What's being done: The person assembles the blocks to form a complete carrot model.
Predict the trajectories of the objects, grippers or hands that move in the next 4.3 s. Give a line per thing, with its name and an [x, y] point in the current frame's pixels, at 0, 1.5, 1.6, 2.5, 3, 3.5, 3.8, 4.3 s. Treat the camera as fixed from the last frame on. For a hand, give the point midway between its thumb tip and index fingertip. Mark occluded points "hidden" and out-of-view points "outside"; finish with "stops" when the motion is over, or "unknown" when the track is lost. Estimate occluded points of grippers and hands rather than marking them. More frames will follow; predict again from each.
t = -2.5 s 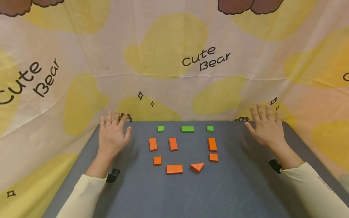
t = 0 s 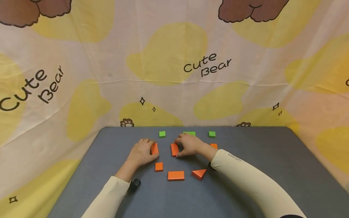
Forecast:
orange rectangular block: [155, 149] [176, 149] stops
orange rectangular block: [174, 150] [182, 148] stops
orange rectangular block: [214, 146] [214, 146] [214, 146] [214, 146] [213, 149] [206, 148] [194, 148] [189, 148]
left hand: [154, 149] [175, 150] stops
right hand: [173, 151] [181, 150] [181, 150] [202, 147] [212, 151] [204, 149] [192, 149] [187, 149]

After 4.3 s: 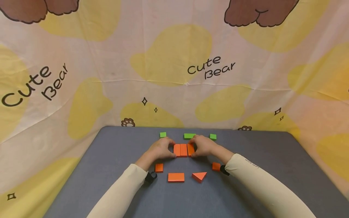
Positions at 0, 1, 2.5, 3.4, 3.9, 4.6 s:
green rectangular block: [190, 136] [190, 136] [182, 141] stops
right hand: [188, 151] [189, 139] [183, 141] [182, 141] [189, 138] [208, 136]

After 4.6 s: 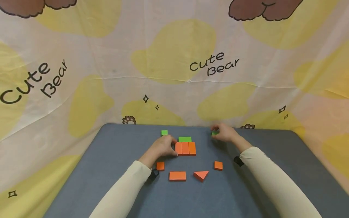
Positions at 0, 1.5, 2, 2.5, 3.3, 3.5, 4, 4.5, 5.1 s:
green square block: [215, 133] [195, 134] stops
left hand: [176, 150] [176, 149] [175, 149] [176, 149] [176, 149] [176, 149] [171, 139] [161, 132] [167, 133]
right hand: [210, 134] [193, 135] [192, 136] [193, 135] [192, 149] stops

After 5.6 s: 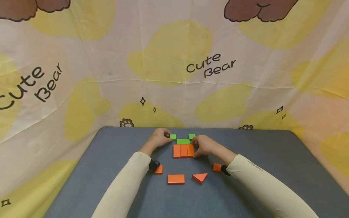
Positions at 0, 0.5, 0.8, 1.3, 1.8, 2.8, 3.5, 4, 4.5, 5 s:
orange square block: [159, 170] [159, 170] [159, 170] [159, 170] [158, 170] [172, 161] [179, 160] stops
orange square block: [217, 167] [217, 167] [217, 167] [217, 167] [217, 167] [217, 167] [217, 167] [217, 167] [210, 162] [192, 160]
left hand: [170, 137] [171, 138] [170, 138] [164, 150] [159, 170] [170, 163] [177, 161] stops
right hand: [190, 151] [190, 151] [190, 151] [191, 151] [190, 152] [191, 151] [211, 163] [214, 168] [207, 164] [189, 160]

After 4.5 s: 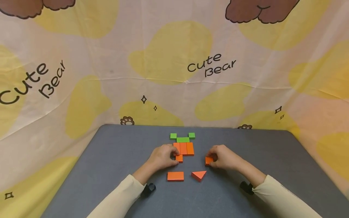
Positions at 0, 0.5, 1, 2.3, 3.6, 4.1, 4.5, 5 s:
orange square block: [209, 160] [191, 158] [187, 157] stops
orange rectangular block: [176, 176] [176, 176] [176, 176] [176, 176] [182, 166] stops
left hand: [177, 160] [176, 160] [176, 160] [173, 174] [179, 167] stops
right hand: [206, 162] [189, 158] [185, 158] [192, 161] [196, 177] stops

